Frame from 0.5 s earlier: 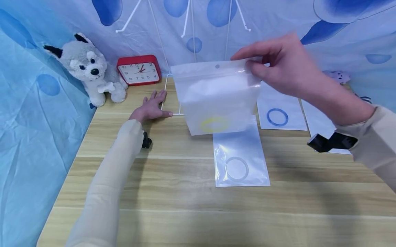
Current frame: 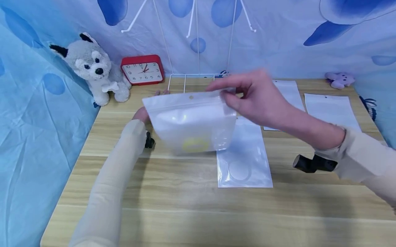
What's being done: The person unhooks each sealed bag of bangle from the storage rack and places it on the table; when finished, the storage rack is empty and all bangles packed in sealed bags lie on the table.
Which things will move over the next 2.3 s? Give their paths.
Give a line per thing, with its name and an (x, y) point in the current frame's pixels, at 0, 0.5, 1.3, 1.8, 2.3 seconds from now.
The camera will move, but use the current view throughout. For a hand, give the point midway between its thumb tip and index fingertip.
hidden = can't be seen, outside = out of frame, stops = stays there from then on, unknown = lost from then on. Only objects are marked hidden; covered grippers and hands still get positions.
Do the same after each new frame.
white sealed bag with yellow bangle: (192, 122) (184, 153) (190, 151) (190, 151) hidden
right hand: (213, 93) (197, 119) (200, 113) (199, 115) unknown

